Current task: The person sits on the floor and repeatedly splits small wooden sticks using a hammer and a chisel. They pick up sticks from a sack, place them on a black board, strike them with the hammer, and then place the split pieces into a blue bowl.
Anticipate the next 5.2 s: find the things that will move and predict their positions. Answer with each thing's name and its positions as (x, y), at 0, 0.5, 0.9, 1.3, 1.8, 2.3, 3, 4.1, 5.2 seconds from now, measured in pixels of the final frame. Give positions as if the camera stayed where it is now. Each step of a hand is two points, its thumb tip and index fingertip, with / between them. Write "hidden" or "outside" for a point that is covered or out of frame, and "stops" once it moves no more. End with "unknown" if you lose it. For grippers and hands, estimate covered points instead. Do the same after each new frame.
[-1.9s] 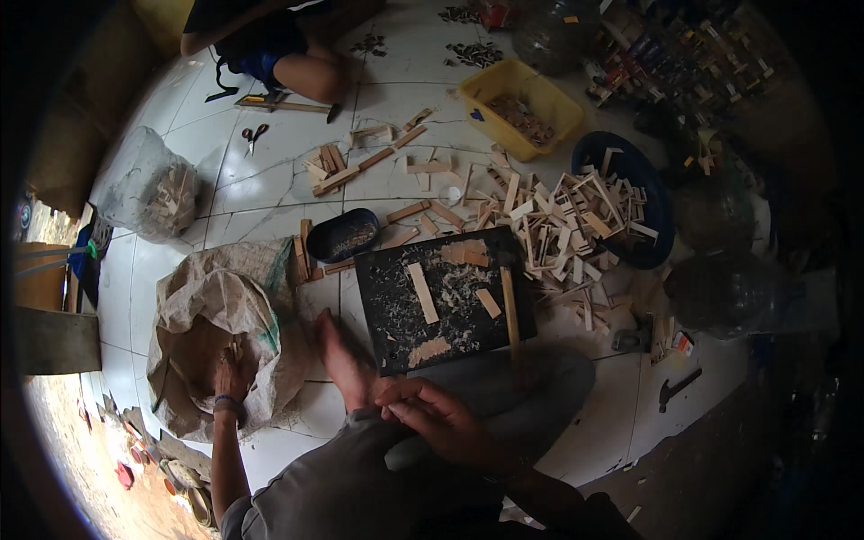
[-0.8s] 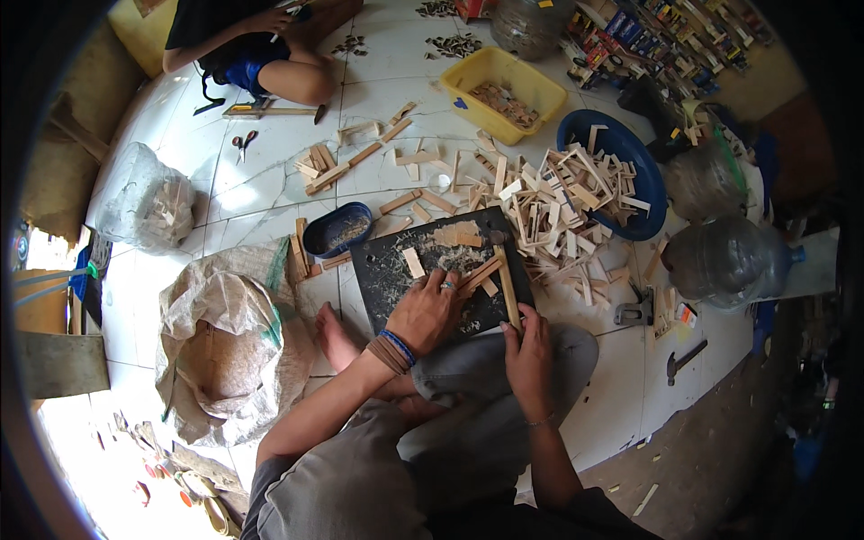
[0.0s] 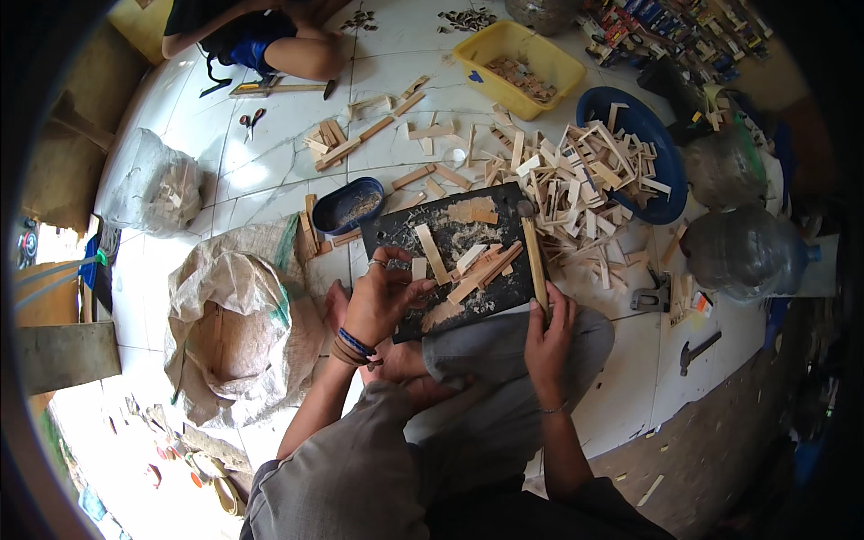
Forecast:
short pale wooden piece: (419, 269) (426, 278) (430, 283) (429, 283) (442, 293) (447, 293) (444, 301) (445, 305) (448, 331)
short whitish wooden piece: (470, 258) (470, 258) (470, 258) (465, 253) (470, 284) (447, 312) (430, 296) (441, 287) (438, 288)
short pale wooden piece: hidden hidden hidden hidden hidden hidden (509, 256) (500, 282) (458, 317)
left hand: (425, 284)/(409, 262) (416, 287)/(417, 261) (418, 287)/(421, 263) (423, 295)/(425, 260) (427, 289)/(438, 270) (431, 298)/(442, 277) (437, 304)/(437, 281) (431, 298)/(445, 277) (431, 314)/(460, 297)
right hand: (537, 304)/(548, 283) (533, 284)/(542, 262) (497, 271)/(515, 244) (457, 272)/(480, 233) (471, 293)/(467, 265) (454, 318)/(448, 304) (497, 284)/(502, 262) (505, 281)/(505, 274) (468, 332)/(461, 322)

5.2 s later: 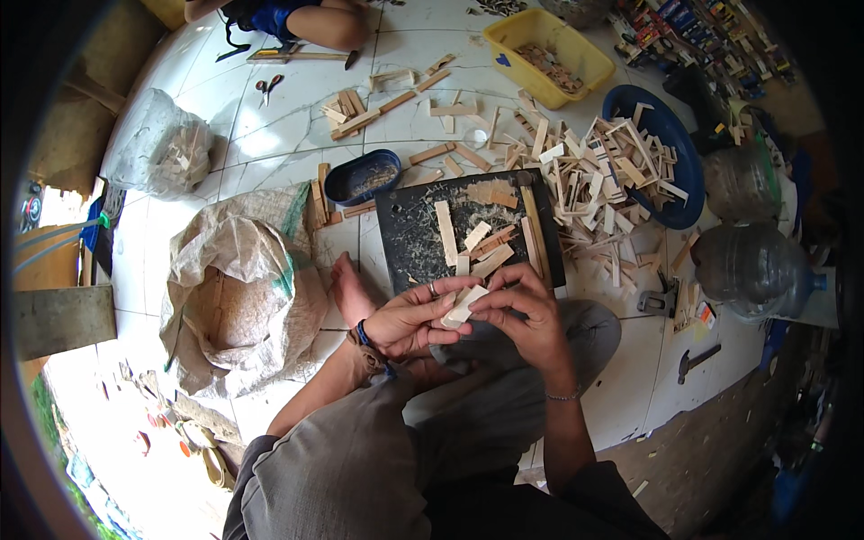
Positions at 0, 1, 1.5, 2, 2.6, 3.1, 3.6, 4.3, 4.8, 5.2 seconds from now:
long pale wooden slat: (447, 234) (447, 234) (447, 234) (447, 234) (444, 236) (438, 281) (414, 252) (438, 279) (434, 290) (439, 307)
short pale wooden piece: (458, 313) (465, 307) (459, 312) (456, 314) (451, 315) (476, 301) (487, 317) (477, 278) (469, 298) (477, 290)
short pale wooden piece: (471, 300) (466, 307) (461, 312) (509, 282) stops
left hand: (442, 294)/(473, 279) (462, 305)/(467, 271) (456, 309)/(460, 272) (419, 258)/(440, 235) (441, 251)/(469, 237) (426, 280)/(436, 243) (384, 242)/(411, 230) (421, 272)/(424, 231) (435, 291)/(439, 255) (444, 295)/(453, 268)
right hand: (478, 316)/(473, 305) (468, 335)/(466, 279) (455, 338)/(460, 285) (495, 301)/(520, 263) (443, 340)/(456, 288) (462, 317)/(466, 282) (470, 318)/(471, 311) (475, 288)/(469, 272) (448, 301)/(453, 294) (462, 293)/(456, 290)

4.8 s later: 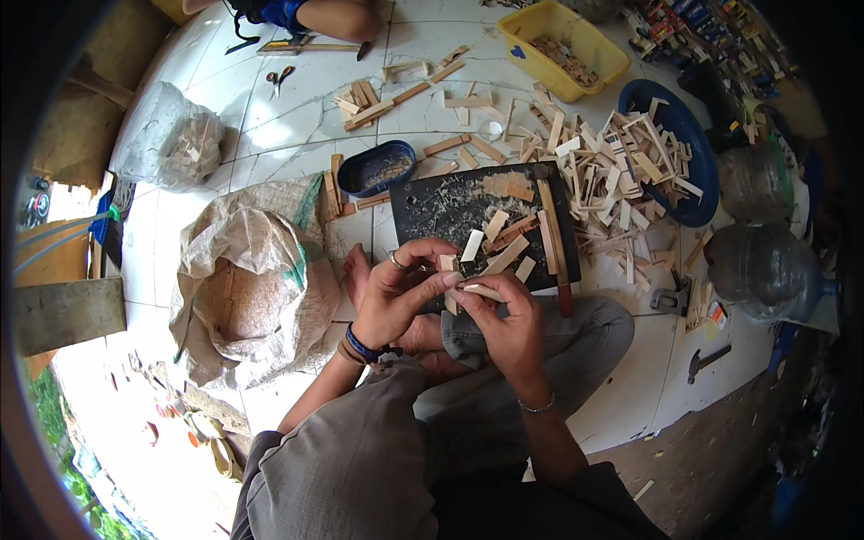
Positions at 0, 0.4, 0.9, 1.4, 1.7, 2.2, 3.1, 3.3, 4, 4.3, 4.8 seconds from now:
long pale wooden slat: (450, 283) (454, 301) (449, 298) (443, 297) (440, 294) (451, 310) (435, 275) (443, 278) (477, 298) stops
short pale wooden piece: (483, 292) (492, 284) (493, 294) (487, 309) (484, 317) (490, 292) (493, 293) (491, 291) (502, 291) stops
left hand: (450, 284)/(454, 248) (459, 288)/(468, 262) (449, 279)/(455, 252) (445, 277)/(450, 251) (439, 273)/(445, 247) (452, 290)/(465, 266) (429, 263)/(428, 238) (441, 277)/(441, 252) (479, 314)/(483, 284) (480, 313)/(483, 282) (481, 320)/(482, 286)
right hand: (463, 295)/(468, 287) (477, 286)/(471, 283) (462, 300)/(460, 284) (501, 280)/(497, 279) (456, 325)/(454, 320) (467, 298)/(462, 290) (489, 297)/(488, 284) (496, 291)/(490, 280) (499, 289)/(499, 276) (496, 285)/(497, 272) (497, 284)/(499, 268)

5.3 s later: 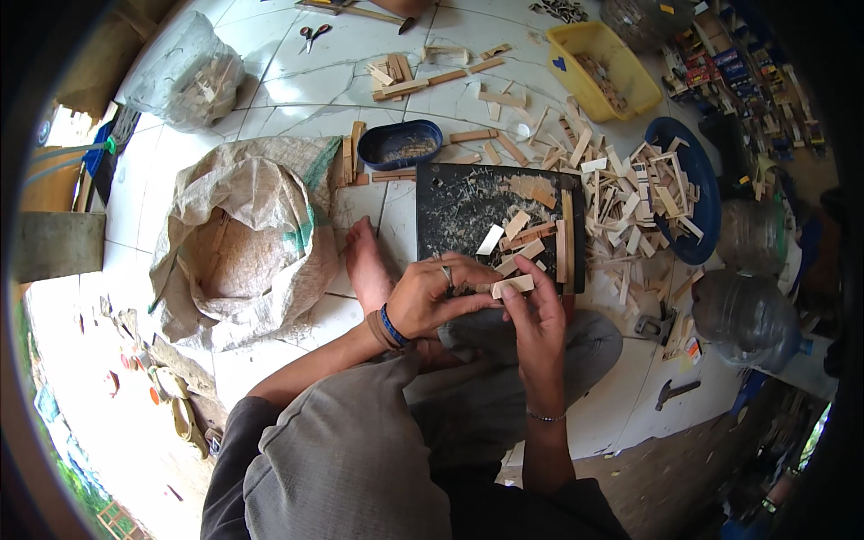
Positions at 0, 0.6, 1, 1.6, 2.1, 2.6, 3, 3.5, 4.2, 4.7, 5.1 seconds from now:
long pale wooden slat: (495, 293) (499, 293) (499, 294) (499, 293) (484, 289) (477, 285) hidden hidden hidden hidden hidden
short pale wooden piece: (514, 285) (518, 286) (517, 286) (518, 285) (504, 283) (496, 281) (495, 277) (499, 275) (493, 276) (493, 274) (478, 257)
left hand: (490, 306)/(494, 278) (491, 308)/(496, 281) (492, 306)/(498, 280) (492, 307)/(496, 280) (432, 220)/(442, 195) (439, 222)/(460, 179) (434, 226)/(456, 183) (435, 223)/(456, 198) (445, 195)/(460, 166) (437, 198)/(463, 174) (447, 194)/(467, 185)
right hand: (508, 287)/(517, 257) (515, 288)/(523, 256) (513, 289)/(520, 259) (512, 285)/(521, 260) (492, 286)/(504, 258) (486, 285)/(497, 257) (483, 280)/(496, 257) (484, 283)/(495, 257) (480, 285)/(493, 258) (478, 282)/(492, 256) (464, 266)/(478, 245)

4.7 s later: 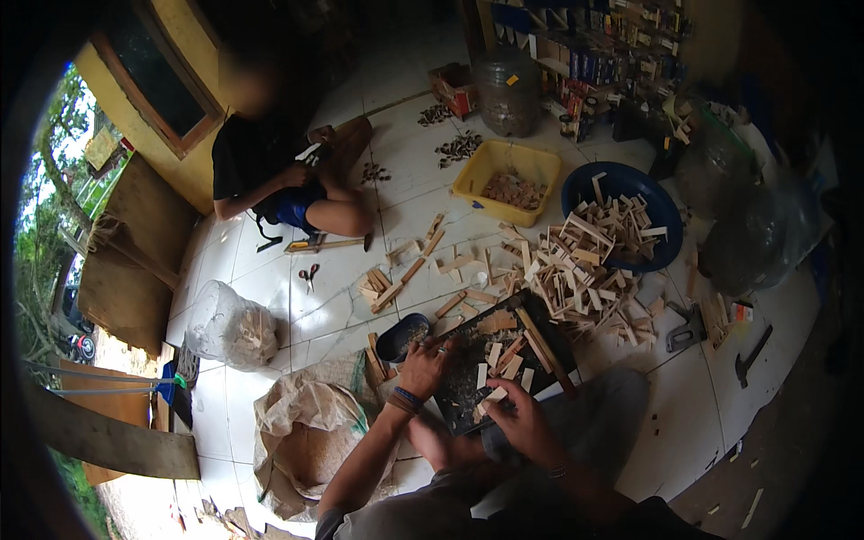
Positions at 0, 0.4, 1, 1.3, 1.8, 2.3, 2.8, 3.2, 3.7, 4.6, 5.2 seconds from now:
left hand: (444, 363)/(451, 337) (454, 355)/(466, 340) (465, 350)/(467, 339) (462, 349)/(470, 337) (449, 366)/(450, 354) (474, 396)/(472, 385) (482, 406)/(479, 396) (487, 405)/(483, 397) (480, 408)/(481, 401) stops
right hand: (486, 406)/(490, 383) (481, 400)/(486, 380) (477, 384)/(487, 363) (476, 388)/(481, 369) (484, 387)/(491, 365) (496, 397)/(498, 374) (507, 396)/(508, 375) (505, 394)/(507, 373) (500, 396)/(499, 377) stops

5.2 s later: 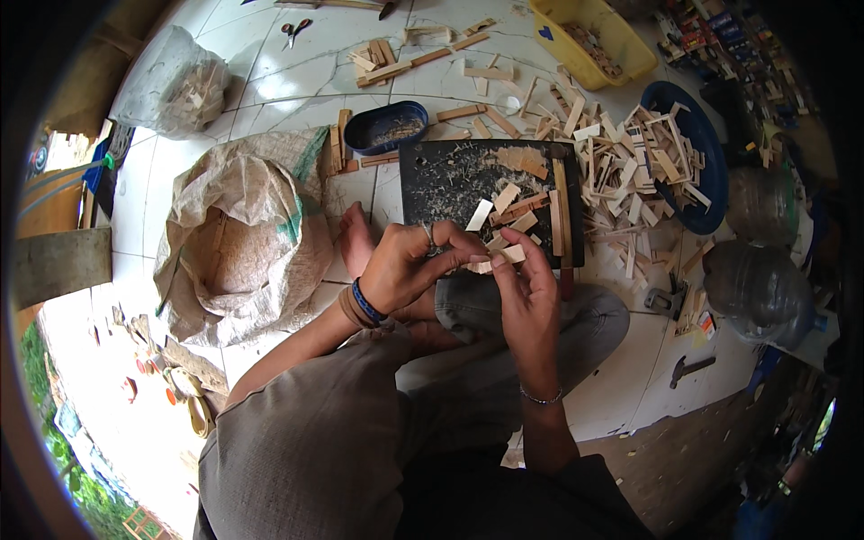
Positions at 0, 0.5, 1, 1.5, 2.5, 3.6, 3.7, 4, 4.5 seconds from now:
wooden-handled hammer: (563, 213) (563, 213) (563, 213) (563, 213) (563, 213) (563, 213) (565, 217) (578, 214) (580, 264)
left hand: (467, 259)/(474, 252) (465, 260)/(474, 255) (468, 260)/(476, 255) (469, 259)/(476, 252) (472, 270)/(489, 256) (467, 267)/(464, 226) (470, 267)/(465, 224) (474, 267)/(466, 222) (476, 268)/(466, 229)
right hand: (498, 255)/(503, 231) (497, 256)/(504, 230) (498, 255)/(503, 231) (498, 254)/(503, 230) (509, 252)/(512, 232) (557, 270)/(584, 238) (558, 272)/(584, 239) (582, 264)/(593, 246) (583, 323)/(587, 296)

